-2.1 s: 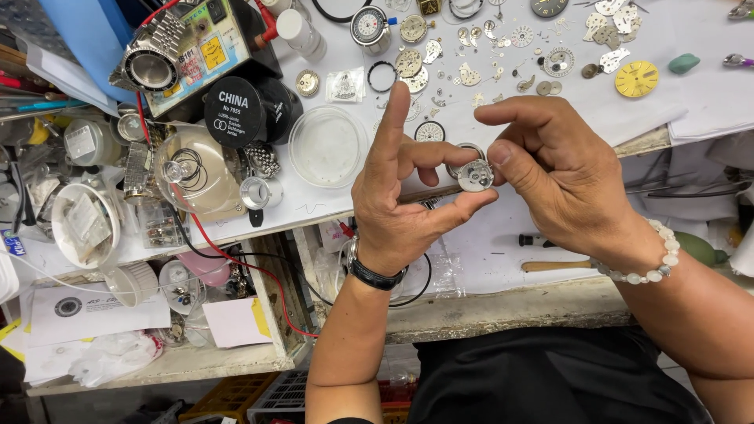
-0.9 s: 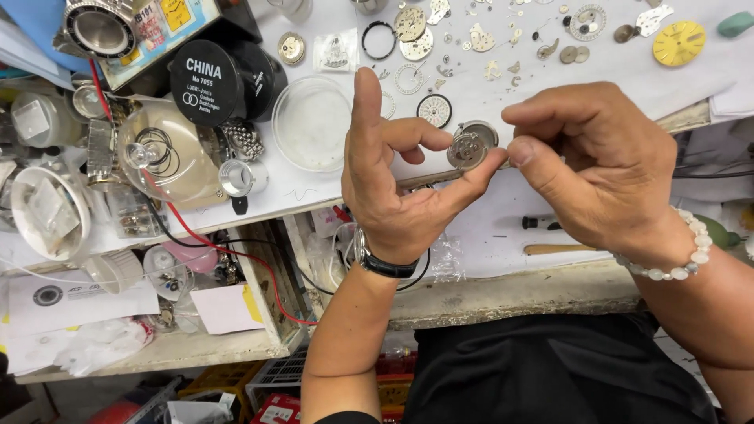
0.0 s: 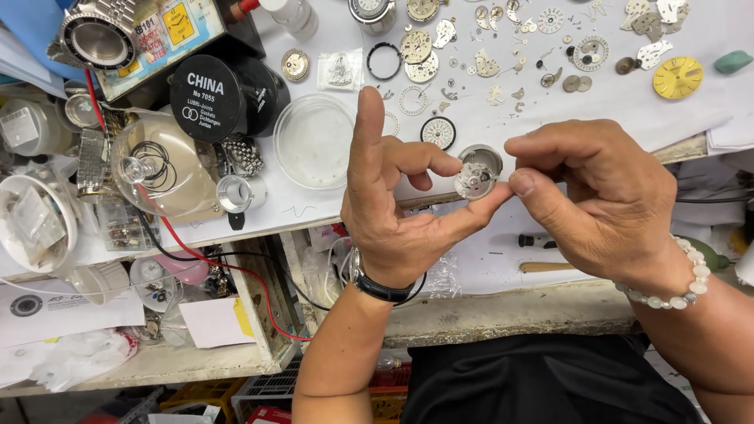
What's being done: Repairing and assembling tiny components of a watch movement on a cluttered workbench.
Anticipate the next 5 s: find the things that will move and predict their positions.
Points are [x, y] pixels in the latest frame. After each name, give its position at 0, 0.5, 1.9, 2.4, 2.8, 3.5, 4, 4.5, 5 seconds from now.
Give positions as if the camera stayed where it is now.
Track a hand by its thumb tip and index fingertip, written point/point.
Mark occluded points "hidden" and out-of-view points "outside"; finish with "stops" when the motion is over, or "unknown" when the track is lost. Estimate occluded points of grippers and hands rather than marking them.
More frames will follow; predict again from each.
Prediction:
round silver watch movement: [475, 180] [474, 177] [474, 174] [478, 165] [484, 164] [484, 164] [482, 165] [475, 169] [473, 170]
teal lump of cleaning putty: [732, 61] [732, 61] [732, 61] [732, 61] [732, 61] [732, 61] [680, 105] [504, 155] [497, 158]
left hand: [507, 184]/[365, 100] [507, 186]/[361, 89] [510, 178]/[368, 80] [505, 180]/[376, 73] [507, 181]/[400, 73] [502, 179]/[393, 76] [509, 180]/[400, 80] [506, 181]/[398, 79] [501, 182]/[410, 81]
right hand: [517, 175]/[524, 145] [521, 177]/[534, 144] [521, 177]/[532, 146] [555, 167]/[565, 140] [598, 161]/[614, 137] outside [683, 112]/[694, 95] [528, 147]/[513, 143] [534, 147]/[504, 156]

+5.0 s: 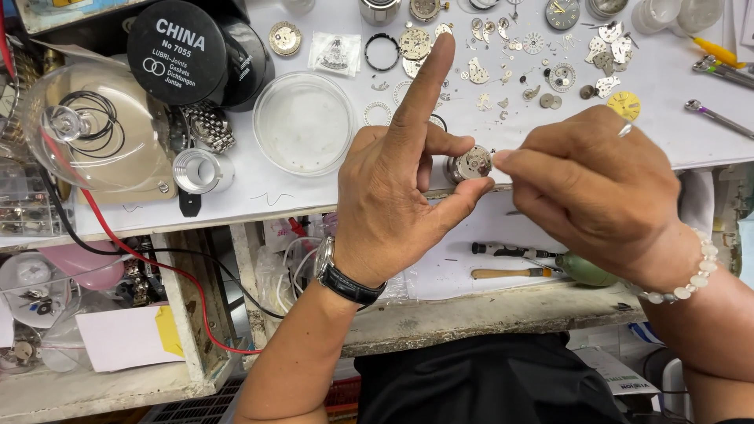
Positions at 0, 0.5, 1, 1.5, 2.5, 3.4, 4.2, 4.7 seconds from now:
teal lump of cleaning putty: [494, 154] [487, 153] [481, 151] hidden hidden [480, 159] [614, 114] [700, 84]
right hand: [525, 148]/[502, 151] [519, 144]/[500, 148] [504, 144]/[487, 146] [478, 164]/[472, 152] [491, 166]/[475, 161] [513, 151]/[492, 150] [505, 137]/[489, 144] [724, 92]/[706, 77]

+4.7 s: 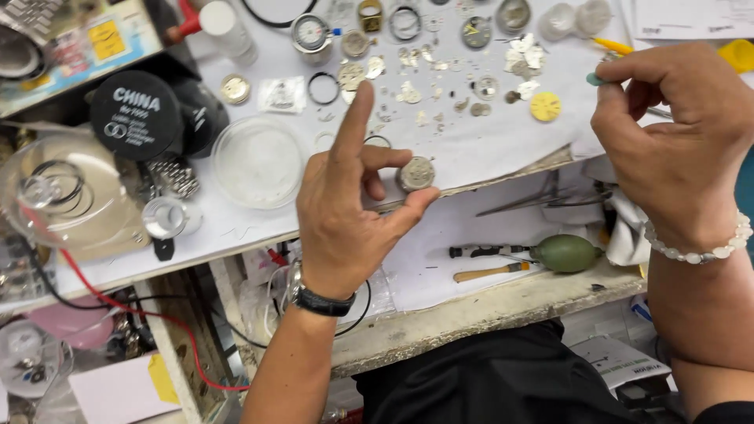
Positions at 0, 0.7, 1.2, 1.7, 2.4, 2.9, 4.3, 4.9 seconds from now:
teal lump of cleaning putty: [594, 79] [584, 101] stops
left hand: [438, 185]/[360, 104] [443, 189]/[368, 106] [416, 192]/[354, 95] [436, 184]/[367, 102] stops
right hand: [618, 82]/[599, 72] [585, 106]/[600, 94] [443, 156]/[440, 142] [435, 156]/[439, 139] [435, 158]/[441, 140] [438, 159]/[442, 141] [437, 160]/[439, 133] [445, 158]/[464, 145]

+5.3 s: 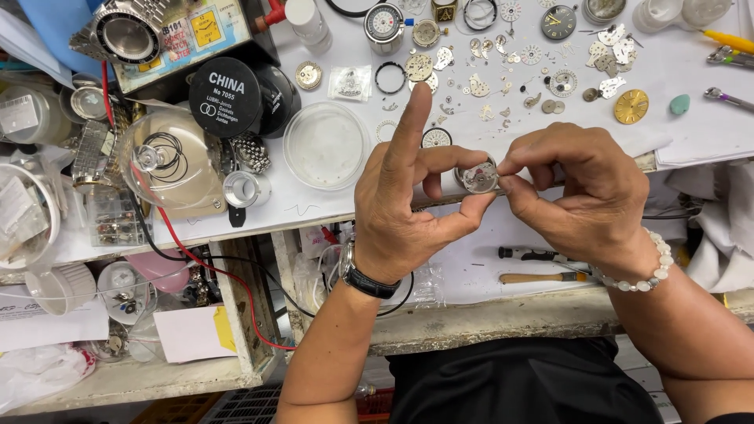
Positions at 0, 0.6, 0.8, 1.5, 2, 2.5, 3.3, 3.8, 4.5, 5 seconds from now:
round silver watch movement: [479, 178] [482, 184] [485, 185] [489, 185] [490, 186] [489, 184] [497, 199] [542, 287] [539, 267] [548, 276]
left hand: [486, 183]/[422, 102] [492, 188]/[421, 103] [496, 195]/[426, 107] [493, 195]/[429, 108] [496, 197]/[430, 108] [500, 204]/[435, 119] [504, 220]/[448, 128] [543, 309]/[509, 228] [550, 277]/[526, 214] [561, 290]/[525, 220]
right hand: [503, 173]/[521, 158] [508, 185]/[531, 139] [512, 178]/[527, 140] [516, 179]/[517, 140] [520, 177]/[517, 141] [526, 165]/[537, 130] [516, 201]/[527, 117] [573, 298]/[508, 211] [556, 270]/[531, 253] [579, 274]/[506, 252]

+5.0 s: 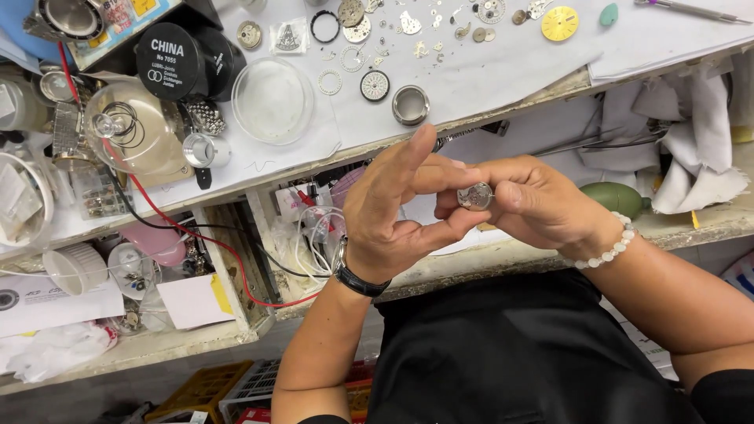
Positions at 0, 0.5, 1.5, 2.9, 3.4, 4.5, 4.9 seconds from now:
round silver watch movement: [475, 197] [459, 193] [471, 154] [443, 144] [411, 109] stops
left hand: [488, 209]/[425, 134] [473, 199]/[411, 135] [484, 185]/[396, 105] [463, 169]/[351, 80] [424, 136]/[308, 39] [411, 122]/[340, 35] [412, 123]/[344, 32]
right hand: [506, 193]/[449, 185] [476, 199]/[454, 177] [493, 144]/[496, 159] [462, 140]/[468, 135] [427, 110]/[436, 109] [432, 105]/[440, 113] [430, 110]/[439, 107]

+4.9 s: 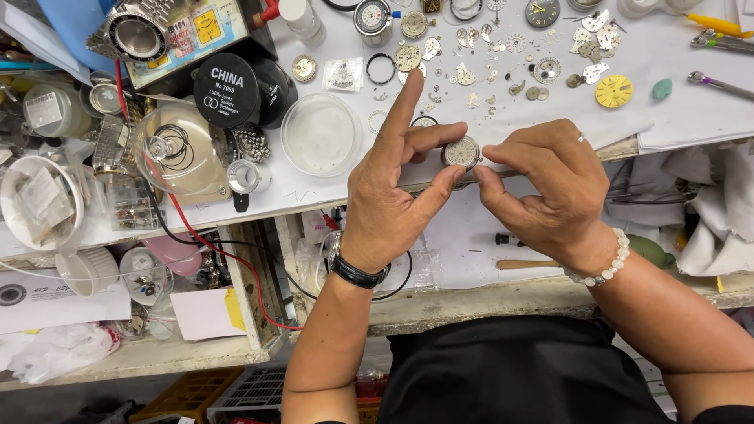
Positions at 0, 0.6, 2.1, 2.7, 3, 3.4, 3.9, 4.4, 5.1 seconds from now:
round silver watch movement: [462, 153] [462, 152] [463, 151] [462, 151] [471, 146] [514, 131] [515, 130] [514, 130] [509, 131]
left hand: [463, 170]/[411, 80] [453, 168]/[408, 80] [462, 170]/[421, 83] [465, 175]/[422, 79] [466, 172]/[425, 79] [481, 169]/[432, 80] [487, 174]/[433, 82] [487, 175]/[437, 84] [497, 189]/[437, 83]
right hand: [480, 157]/[490, 155] [481, 154]/[488, 154] [482, 156]/[488, 153] [480, 155]/[488, 151] [495, 146]/[500, 153] [546, 117]/[544, 137] stops

